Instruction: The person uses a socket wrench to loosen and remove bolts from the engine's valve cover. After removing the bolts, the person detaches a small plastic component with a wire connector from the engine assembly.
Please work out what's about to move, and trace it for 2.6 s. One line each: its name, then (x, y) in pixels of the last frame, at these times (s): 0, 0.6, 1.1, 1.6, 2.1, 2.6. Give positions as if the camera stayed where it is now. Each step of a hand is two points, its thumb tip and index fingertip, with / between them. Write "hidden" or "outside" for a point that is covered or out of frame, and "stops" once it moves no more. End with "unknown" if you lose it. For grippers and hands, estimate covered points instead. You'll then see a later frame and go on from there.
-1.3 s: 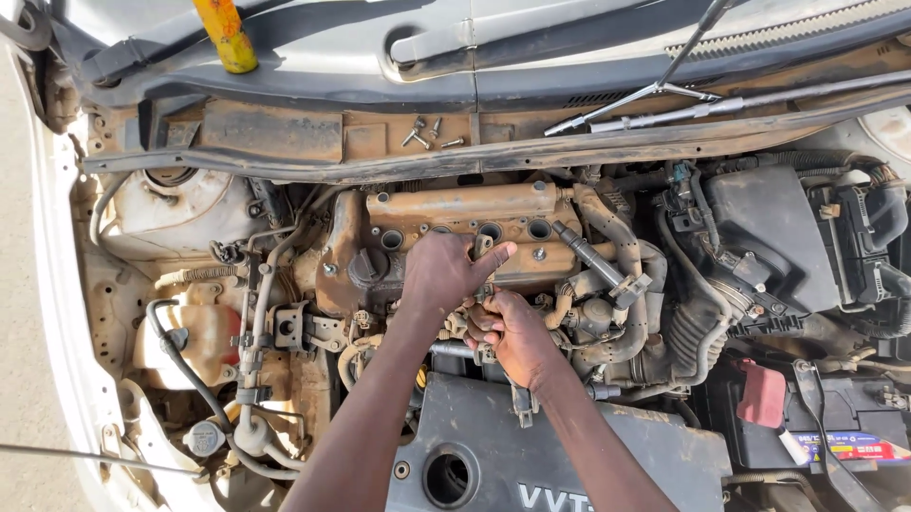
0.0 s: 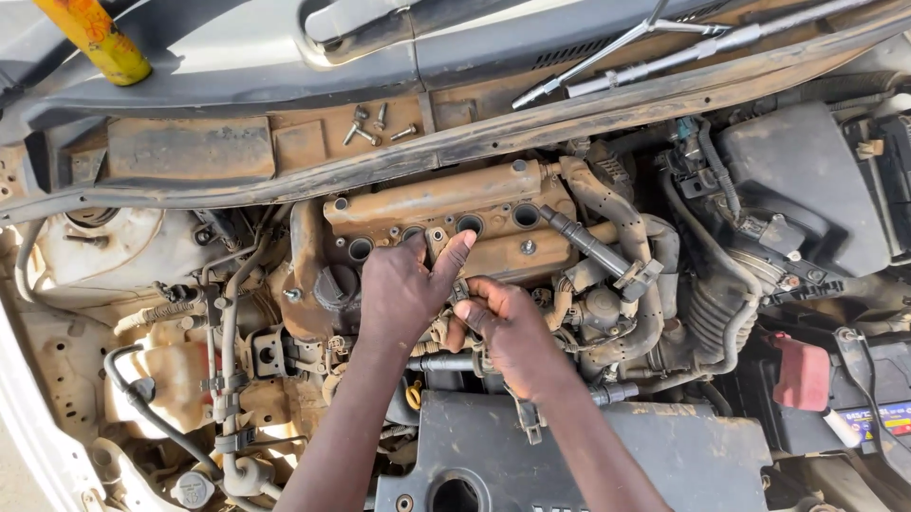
black ignition coil with wire connector: (451, 282) (451, 279) (453, 276) (463, 276) (452, 278) (429, 284)
left hand: (466, 242)/(430, 276) (468, 236)/(430, 272) (469, 231)/(432, 268) (477, 234)/(439, 274) (453, 259)/(441, 283) (442, 318)/(460, 304)
right hand: (459, 309)/(442, 309) (460, 300)/(450, 297) (460, 300)/(446, 300) (470, 305)/(462, 303) (459, 266)/(451, 228) (402, 264)/(416, 244)

